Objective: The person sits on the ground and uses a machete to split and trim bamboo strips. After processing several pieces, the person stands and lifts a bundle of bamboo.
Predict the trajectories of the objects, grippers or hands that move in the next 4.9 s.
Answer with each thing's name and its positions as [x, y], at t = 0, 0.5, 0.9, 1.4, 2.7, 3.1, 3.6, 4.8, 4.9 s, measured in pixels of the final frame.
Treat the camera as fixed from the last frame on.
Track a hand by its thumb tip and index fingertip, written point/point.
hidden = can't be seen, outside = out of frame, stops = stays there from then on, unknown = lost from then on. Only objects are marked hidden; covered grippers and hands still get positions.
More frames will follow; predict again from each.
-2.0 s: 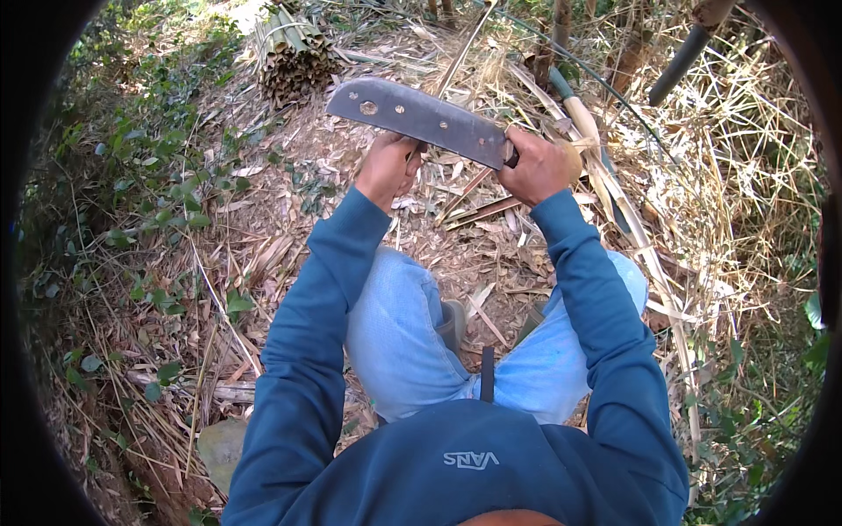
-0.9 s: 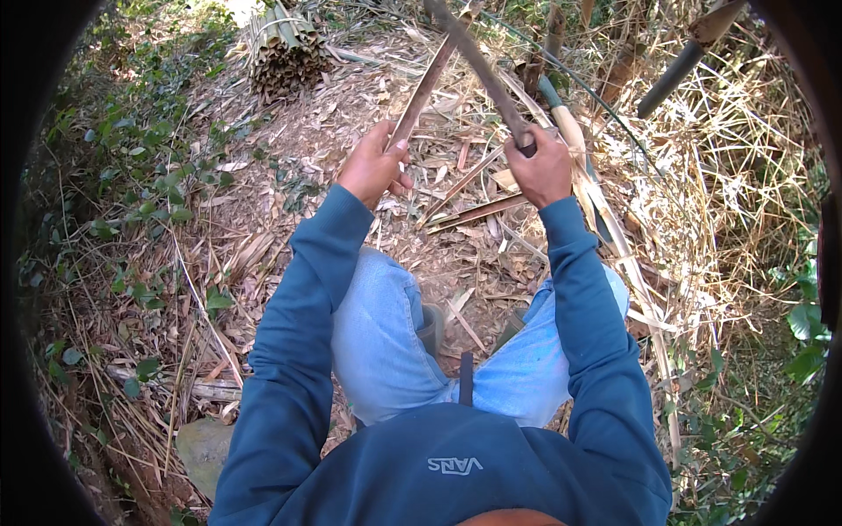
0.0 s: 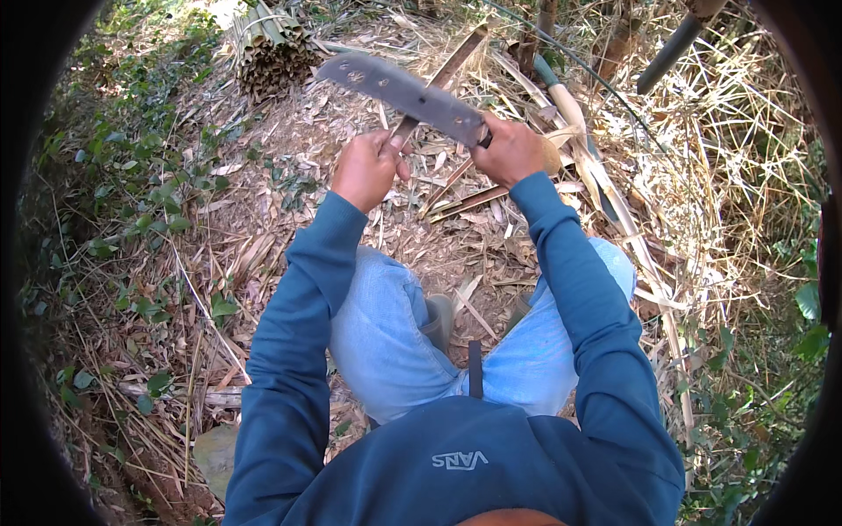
machete with wooden handle: [434, 108] [481, 79] [481, 77] [429, 126] [440, 101] [415, 105] [423, 101] [409, 101] [394, 133]
bamboo strip: [438, 82] [441, 98] [439, 102] [417, 108] [399, 87] [402, 84] [413, 72] [412, 77] [405, 95]
left hand: [395, 143]/[403, 156] [397, 148]/[400, 165] [395, 151]/[394, 167] [372, 159]/[372, 175] [375, 140]/[370, 136] [365, 140]/[362, 137] [369, 143]/[367, 133] [375, 157]/[388, 159] [375, 160]/[388, 162]
right hand: [471, 138]/[485, 133] [499, 121]/[509, 121] [501, 121]/[513, 120] [468, 152]/[477, 144] [460, 144]/[469, 138] [446, 144]/[461, 137] [459, 131]/[470, 119] [446, 137]/[462, 134] [438, 149]/[452, 140]

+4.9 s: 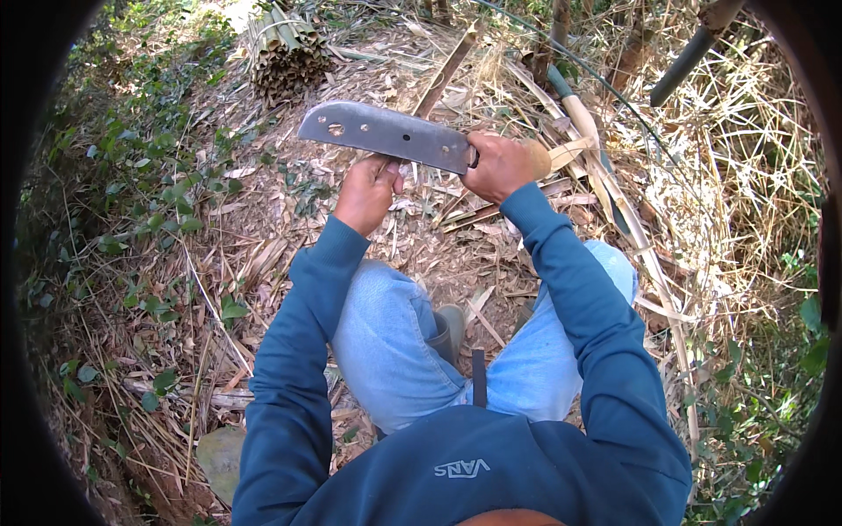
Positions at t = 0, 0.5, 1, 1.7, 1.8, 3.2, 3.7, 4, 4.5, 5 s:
machete with wooden handle: [414, 139] [480, 78] [448, 98] [409, 141] [433, 104] [472, 88] [468, 85] [545, 78] [446, 106] [482, 125]
bamboo strip: [426, 101] [442, 119] [431, 120] [420, 98] [414, 117] [426, 126] [427, 124] [426, 130] [436, 163] [447, 93]
left hand: [395, 165]/[408, 168] [401, 172]/[405, 185] [398, 171]/[410, 173] [389, 163]/[405, 168] [392, 163]/[407, 169] [387, 184]/[400, 191] [386, 182]/[400, 190] [378, 184]/[385, 197] [384, 188]/[387, 180] [428, 178]/[423, 175]
right hand: [458, 157]/[471, 148] [490, 123]/[501, 123] [489, 125]/[498, 123] [448, 149]/[464, 142] [463, 132]/[479, 132] [493, 121]/[504, 119] [494, 116]/[509, 115] [530, 100]/[535, 110] [483, 140]/[491, 129] [460, 125]/[451, 142]

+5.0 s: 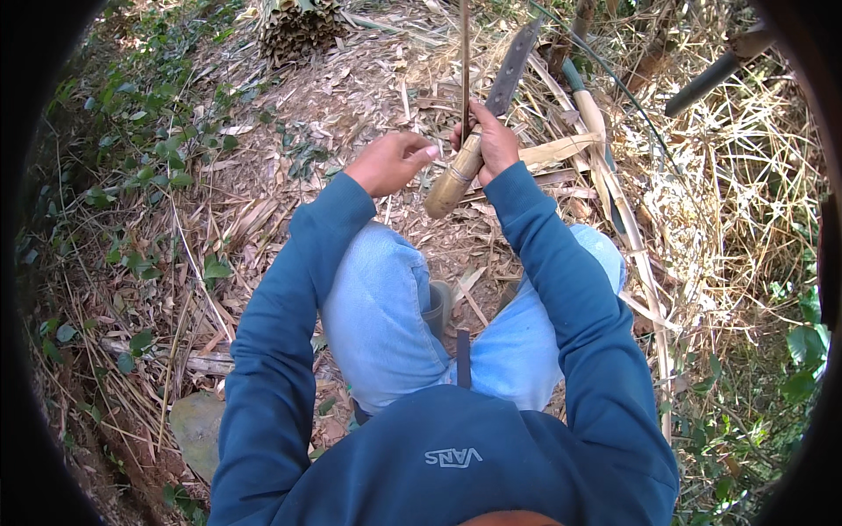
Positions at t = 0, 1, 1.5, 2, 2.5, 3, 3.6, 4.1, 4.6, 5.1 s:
machete with wooden handle: [496, 103] [473, 106] [458, 123] [475, 95] [494, 82] [497, 73] [434, 114] [459, 84] [489, 79] [557, 69]
bamboo strip: [464, 66] [455, 55] [481, 87] [493, 77] [477, 100] [471, 100] [459, 73] [455, 68] [457, 92] [476, 105]
left hand: [435, 149]/[430, 146] [426, 120]/[435, 133] [429, 139]/[432, 150] [433, 134]/[433, 145] [429, 144]/[426, 156] [414, 149]/[410, 162] [414, 136]/[422, 143] [406, 134]/[406, 150] [407, 146]/[405, 162] [416, 153]/[414, 168]
right hand: [474, 100]/[462, 116] [504, 149]/[519, 153] [505, 153]/[516, 148] [510, 138]/[517, 136] [523, 122]/[532, 124] [521, 113]/[535, 117] [467, 150]/[487, 146] [498, 123]/[507, 121] [516, 110]/[528, 108] [548, 100]/[556, 112]

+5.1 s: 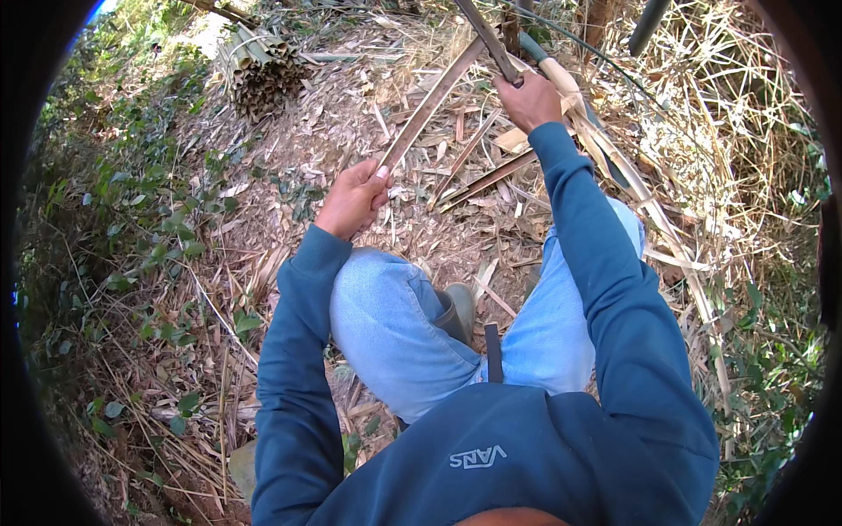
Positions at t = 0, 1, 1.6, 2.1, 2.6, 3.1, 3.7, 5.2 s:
machete with wooden handle: [495, 47] [427, 86] [500, 58] [402, 116] [444, 61] [499, 46] [423, 71] [423, 74]
bamboo strip: [426, 109] [399, 101] [371, 83] [383, 84] [395, 91] [371, 86] [375, 103] [373, 116]
left hand: [385, 171]/[388, 185] [367, 160]/[376, 182] [367, 147]/[361, 145] [363, 154]/[361, 142] [364, 158]/[364, 145] [355, 160]/[364, 151] [349, 165]/[359, 181] [346, 174]/[369, 179]
right hand: [496, 80]/[511, 89] [465, 109]/[480, 103] [496, 95]/[501, 103] [446, 130]/[457, 123] [466, 101]/[484, 104] [493, 81]/[500, 96] [446, 105]/[459, 103] [445, 106]/[462, 108]

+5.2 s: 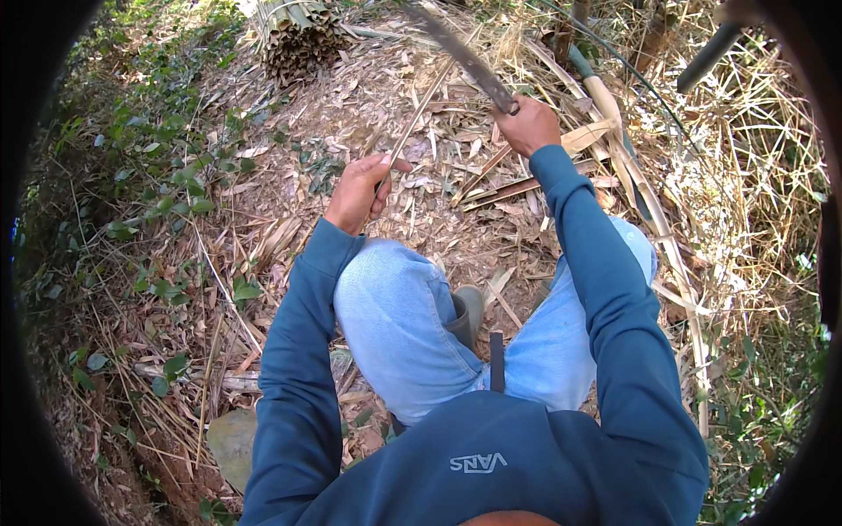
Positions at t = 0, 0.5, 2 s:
machete with wooden handle: [479, 71] [551, 69] [425, 107]
bamboo strip: [422, 105] [454, 70] [396, 71]
left hand: [385, 160]/[408, 170] [411, 143]/[429, 159] [384, 154]/[377, 136]
right hand: [496, 109]/[511, 114] [536, 88]/[537, 110] [472, 135]/[484, 132]

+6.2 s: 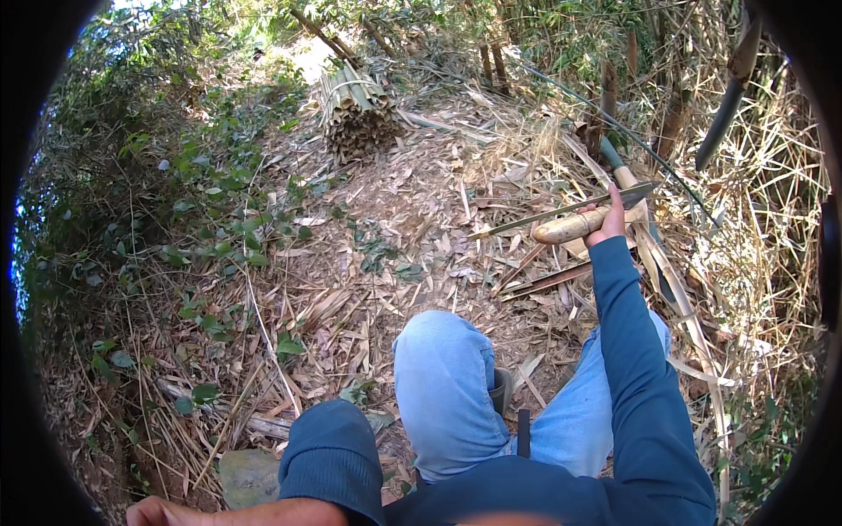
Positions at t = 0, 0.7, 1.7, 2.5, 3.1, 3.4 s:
machete with wooden handle: [608, 210] [646, 193] [727, 194] [665, 224] [686, 219] [712, 209]
bamboo strip: [559, 213] [621, 206] [676, 137] [673, 195] [660, 207] [660, 197]
right hand: [613, 182]/[601, 193] [632, 185]/[622, 197] [701, 221]/[699, 226] [693, 262]/[702, 256] [707, 260]/[716, 254] [710, 260]/[716, 265]

